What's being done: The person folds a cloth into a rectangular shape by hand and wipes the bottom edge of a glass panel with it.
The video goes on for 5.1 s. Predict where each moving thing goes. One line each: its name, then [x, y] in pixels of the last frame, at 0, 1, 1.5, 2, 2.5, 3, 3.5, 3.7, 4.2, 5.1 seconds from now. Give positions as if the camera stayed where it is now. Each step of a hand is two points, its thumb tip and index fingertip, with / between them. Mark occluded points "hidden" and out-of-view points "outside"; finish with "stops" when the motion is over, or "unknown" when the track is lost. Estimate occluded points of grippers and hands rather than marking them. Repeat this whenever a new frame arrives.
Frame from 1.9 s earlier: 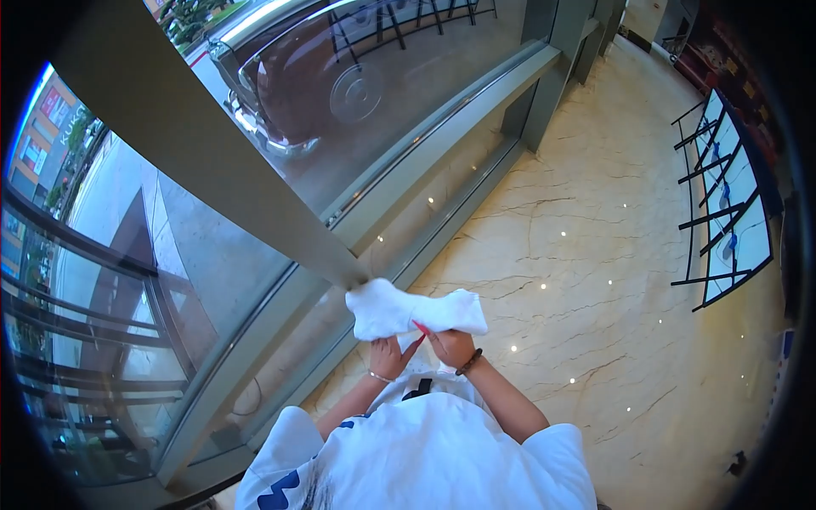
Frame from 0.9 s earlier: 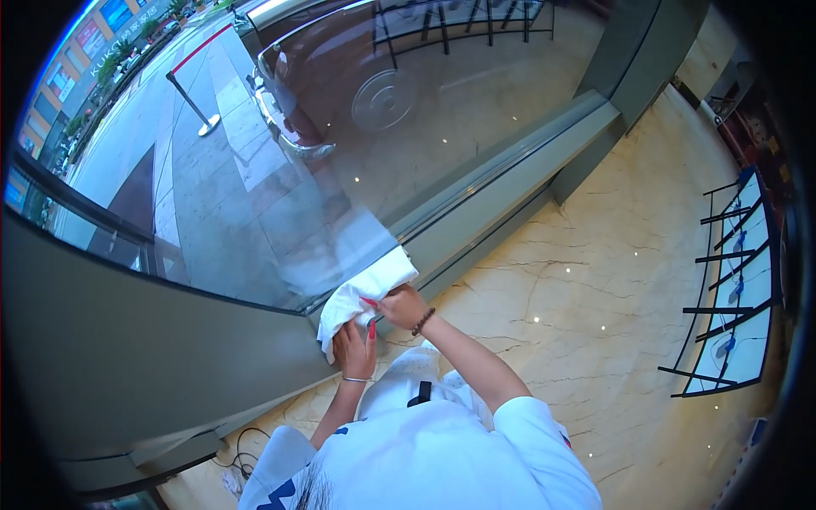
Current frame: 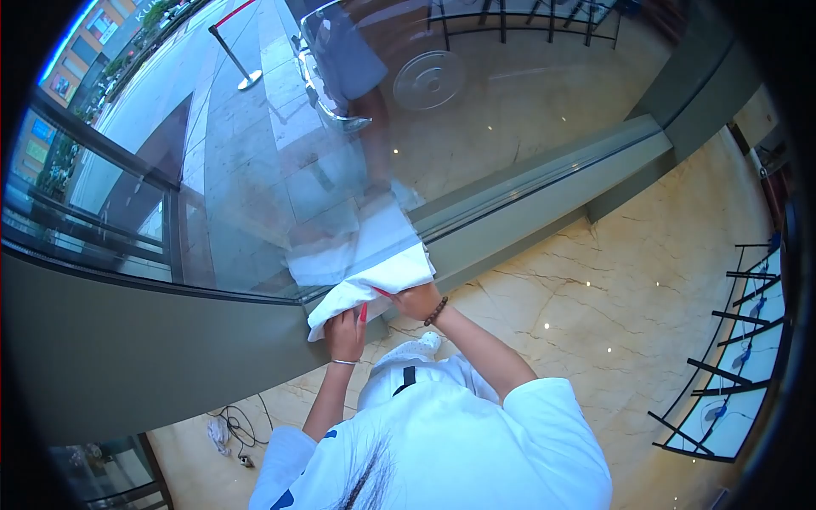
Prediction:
white folded cloth: [374, 282] [405, 274] [366, 278] [367, 282] [373, 286] [371, 289] [399, 284] [363, 298] [380, 295] [369, 294]
left hand: [366, 316]/[350, 299] [403, 315]/[391, 290] [364, 320]/[352, 298] [359, 318]/[352, 302] [365, 309]/[358, 302] [365, 313]/[361, 310] [390, 322]/[384, 305] [362, 338]/[348, 316] [394, 333]/[371, 314] [372, 322]/[363, 310]
right hand: [388, 289]/[379, 276] [420, 287]/[414, 276] [382, 297]/[380, 284] [382, 294]/[379, 282] [397, 293]/[391, 279] [386, 300]/[382, 285] [417, 305]/[416, 294] [389, 320]/[384, 310] [409, 316]/[405, 295] [402, 307]/[398, 291]

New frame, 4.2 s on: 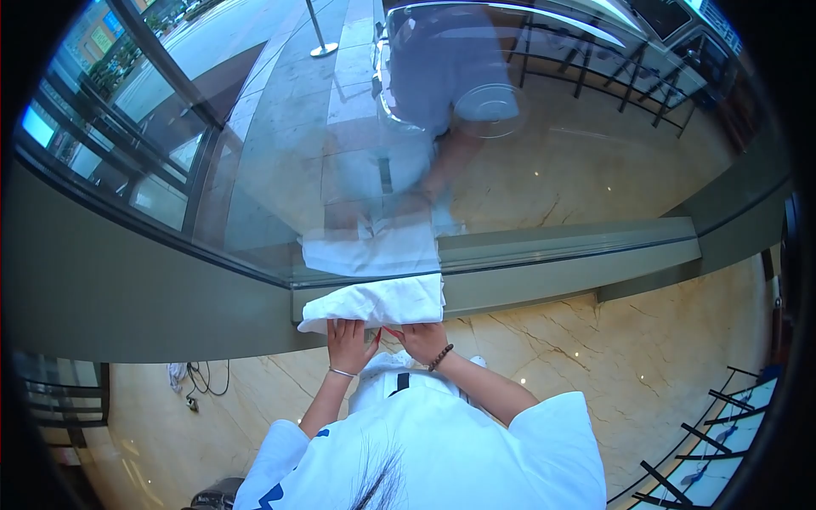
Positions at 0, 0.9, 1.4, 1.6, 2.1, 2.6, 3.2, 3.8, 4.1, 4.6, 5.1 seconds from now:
white folded cloth: [375, 302] [365, 297] [371, 295] [379, 295] [380, 293] [379, 294] [367, 293] [375, 291] [381, 292] [489, 269] [507, 268]
left hand: [376, 342]/[360, 316] [359, 325]/[354, 310] [363, 326]/[357, 304] [374, 326]/[369, 307] [372, 324]/[367, 306] [380, 327]/[371, 307] [356, 318]/[346, 303] [365, 319]/[356, 304] [374, 325]/[365, 306] [474, 301]/[476, 280] [491, 295]/[490, 280]
right hand: [395, 332]/[398, 310] [392, 320]/[393, 304] [393, 322]/[394, 299] [405, 319]/[406, 297] [400, 319]/[406, 294] [397, 317]/[406, 296] [381, 316]/[383, 303] [389, 315]/[388, 305] [399, 313]/[397, 304] [502, 292]/[504, 284] [521, 289]/[522, 282]

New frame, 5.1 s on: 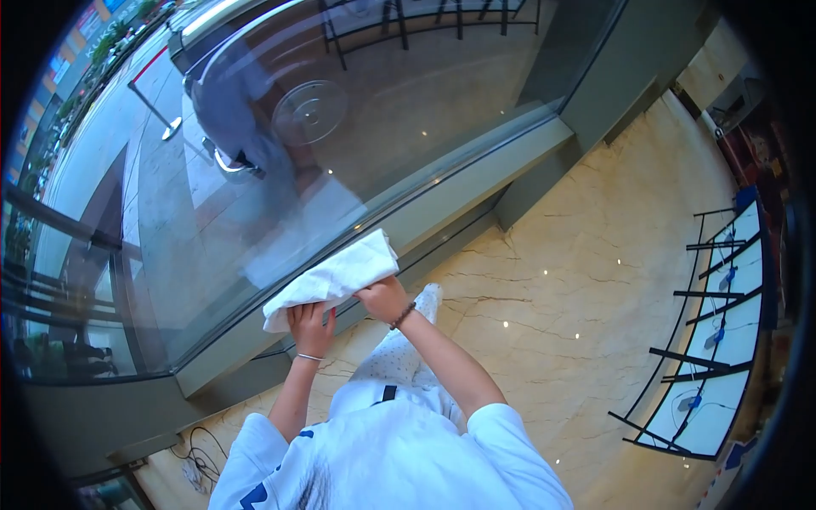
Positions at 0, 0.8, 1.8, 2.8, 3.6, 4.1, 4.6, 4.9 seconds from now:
white folded cloth: [333, 279] [409, 226] [457, 209] [473, 194] [578, 209] [567, 149] [573, 162] [584, 169]
left hand: [332, 312]/[323, 298] [411, 269]/[405, 242] [464, 238]/[456, 220] [472, 218]/[477, 203] [563, 239]/[565, 225] [570, 179]/[568, 169] [588, 180]/[581, 168] [596, 184]/[591, 177]
right hand: [356, 294]/[354, 287] [435, 242]/[431, 231] [486, 213]/[482, 208] [498, 199]/[500, 203] [599, 223]/[598, 212] [587, 158]/[584, 147] [589, 169]/[585, 162] [601, 177]/[597, 171]

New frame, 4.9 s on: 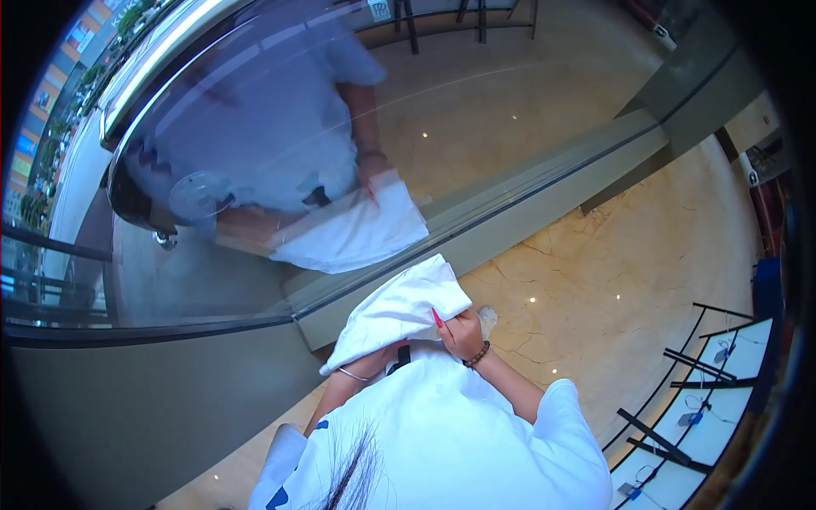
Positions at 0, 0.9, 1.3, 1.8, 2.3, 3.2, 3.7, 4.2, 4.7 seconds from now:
white folded cloth: [398, 310] [382, 304] [381, 309] [388, 304] [404, 302] [411, 309] [456, 283] [514, 254] [522, 235]
left hand: [404, 341]/[406, 324] [385, 338]/[375, 324] [386, 343]/[378, 326] [392, 338]/[382, 321] [409, 337]/[402, 319] [409, 341]/[400, 324] [465, 323]/[450, 303] [512, 294]/[504, 270] [518, 279]/[510, 254]
right hand: [440, 322]/[439, 309] [400, 324]/[399, 306] [398, 321]/[391, 305] [409, 321]/[402, 309] [426, 315]/[419, 304] [437, 323]/[427, 314] [485, 292]/[479, 283] [542, 261]/[537, 251] [547, 244]/[544, 232]

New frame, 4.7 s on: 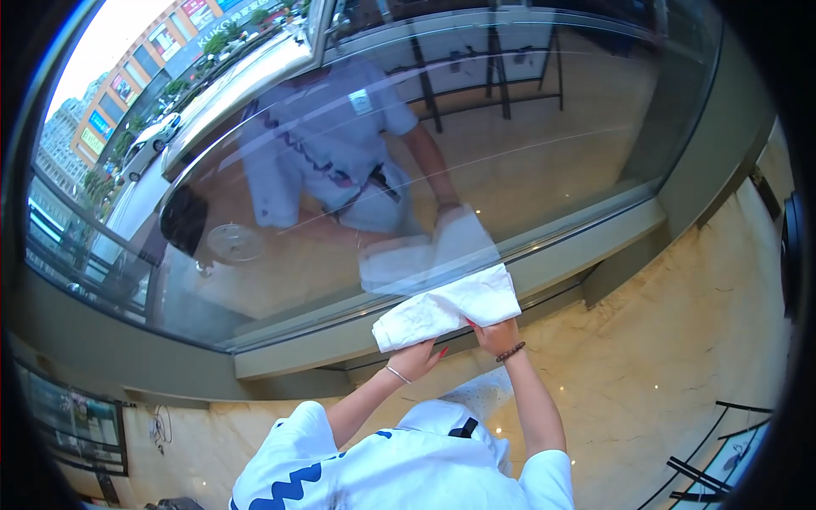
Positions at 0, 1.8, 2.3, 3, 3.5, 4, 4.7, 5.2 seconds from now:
white folded cloth: [449, 309] [667, 249] [698, 270] [704, 224] [681, 210] [692, 220] [681, 212] [699, 223]
left hand: [443, 354]/[438, 327] [661, 276]/[659, 256] unknown
right hand: [476, 321]/[471, 308] [683, 264]/[682, 252] [711, 291]/[711, 282] [715, 233]/[714, 224] [695, 208]/[691, 202] [706, 227]/[701, 225] [697, 215]/[692, 206] [715, 224]/[712, 216]

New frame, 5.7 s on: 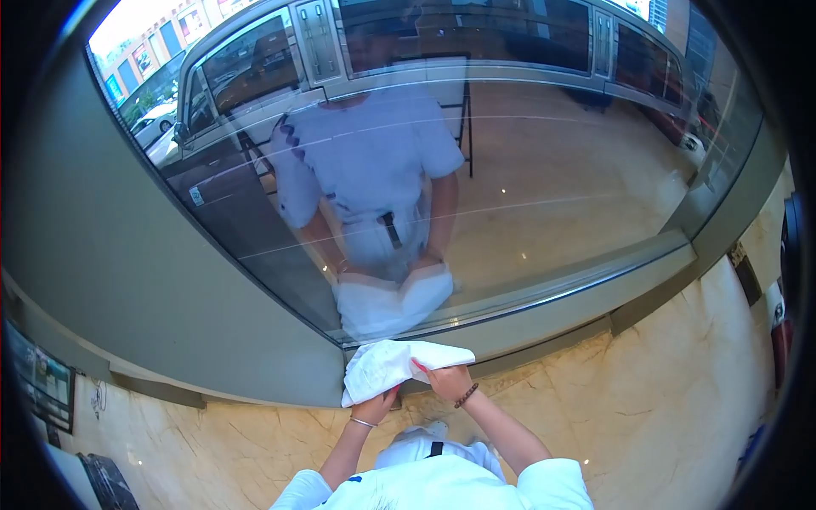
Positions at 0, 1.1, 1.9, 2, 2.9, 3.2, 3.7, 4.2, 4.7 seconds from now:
white folded cloth: [398, 365] [437, 397] [409, 340] [410, 341] [410, 344] [418, 344] [478, 323] [522, 301] [558, 295]
left hand: [399, 385]/[395, 364] [444, 420]/[420, 404] [408, 369]/[395, 349] [408, 368]/[396, 348] [398, 375]/[382, 355] [403, 386]/[387, 361] [458, 368]/[449, 338] [500, 343]/[496, 313] [548, 332]/[540, 307]
right hand: [427, 366]/[420, 353] [468, 416]/[456, 402] [435, 350]/[427, 335] [434, 351]/[426, 335] [430, 356]/[421, 341] [443, 343]/[432, 334] [507, 323]/[499, 312] [547, 301]/[541, 292] [578, 293]/[573, 284]

